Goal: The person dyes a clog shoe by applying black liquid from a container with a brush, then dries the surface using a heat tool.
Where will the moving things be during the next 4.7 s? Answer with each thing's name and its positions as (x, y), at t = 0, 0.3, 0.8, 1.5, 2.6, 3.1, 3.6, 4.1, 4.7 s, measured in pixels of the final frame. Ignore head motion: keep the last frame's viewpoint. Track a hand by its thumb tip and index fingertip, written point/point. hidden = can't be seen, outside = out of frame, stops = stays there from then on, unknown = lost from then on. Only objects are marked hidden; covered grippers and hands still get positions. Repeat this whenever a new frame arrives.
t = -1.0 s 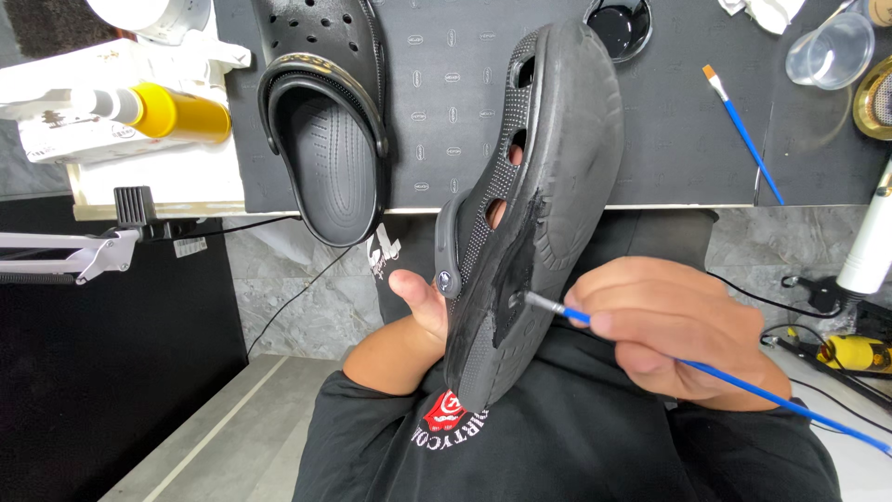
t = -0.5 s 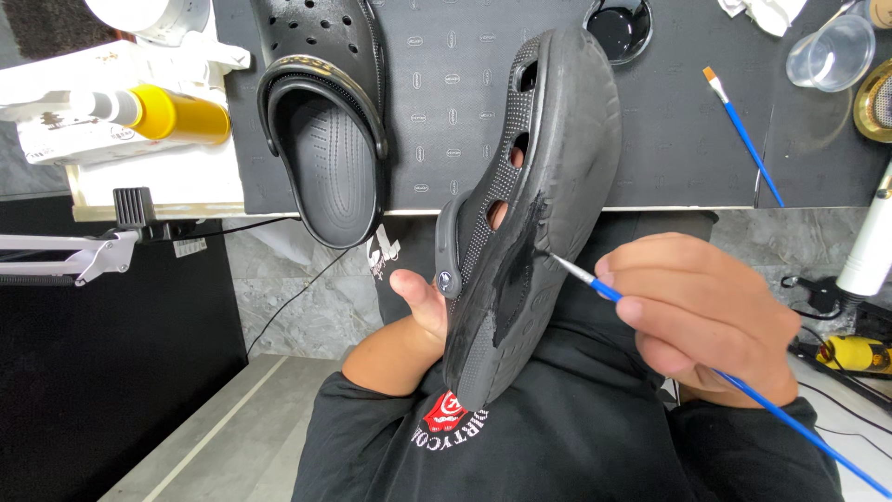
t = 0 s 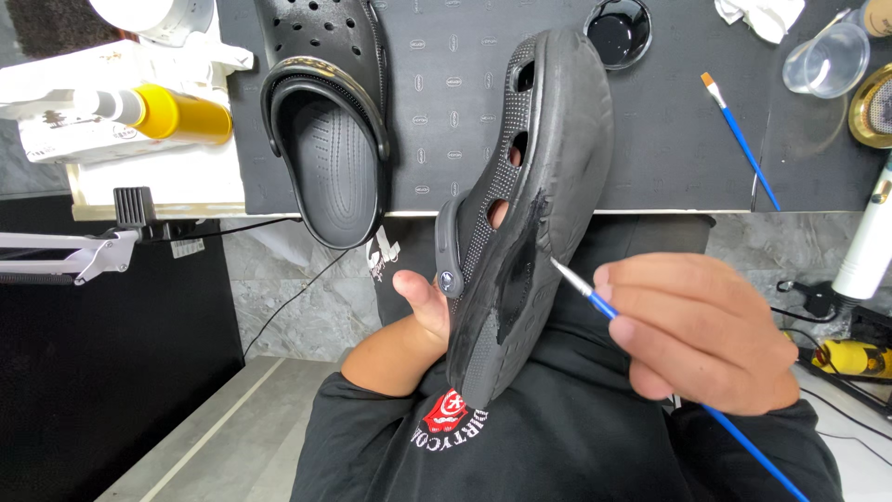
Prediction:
black clog with dyed sole patch: (528, 216) (527, 213) (521, 209) (521, 214) (511, 204) stops
blue brush with dark bristles: (676, 379) (673, 385) (671, 381) (722, 350) (686, 402) (671, 401) (689, 408) (710, 395) (718, 348)
left hand: (389, 273)/(509, 215) (396, 275)/(515, 219) (389, 282)/(505, 210) (392, 284)/(527, 237) (399, 280)/(510, 227) (397, 281)/(506, 210) (394, 272)/(516, 225) (393, 281)/(512, 232) (393, 286)/(506, 204)
right hand: (625, 386)/(623, 317) (607, 387)/(613, 317) (613, 369)/(626, 321) (635, 325)/(619, 268) (616, 393)/(605, 333) (607, 400)/(591, 333) (605, 407)/(581, 347) (658, 373)/(638, 330) (640, 334)/(613, 300)

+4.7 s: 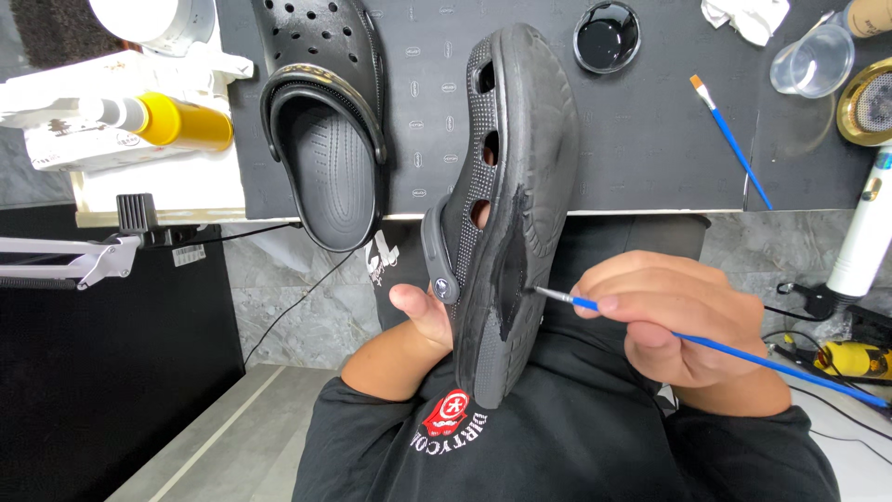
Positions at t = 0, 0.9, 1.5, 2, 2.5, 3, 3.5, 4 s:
black clog with dyed sole patch: (507, 212) (505, 214) (505, 214) (505, 210) (509, 213) (505, 205) (507, 202) (487, 198)
blue brush with dark bristles: (704, 343) (647, 386) (649, 394) (650, 396) (651, 388) (681, 368) (676, 394) (752, 254)
left hand: (390, 291)/(501, 209) (407, 295)/(510, 258) (413, 297)/(513, 229) (429, 311)/(525, 234) (437, 314)/(533, 259) (434, 313)/(533, 262) (433, 316)/(527, 256) (406, 288)/(505, 203)
right hand: (629, 331)/(603, 299) (593, 379)/(585, 325) (589, 390)/(578, 333) (580, 382)/(581, 330) (587, 356)/(585, 316) (616, 357)/(602, 306) (613, 389)/(598, 338) (771, 256)/(731, 229)

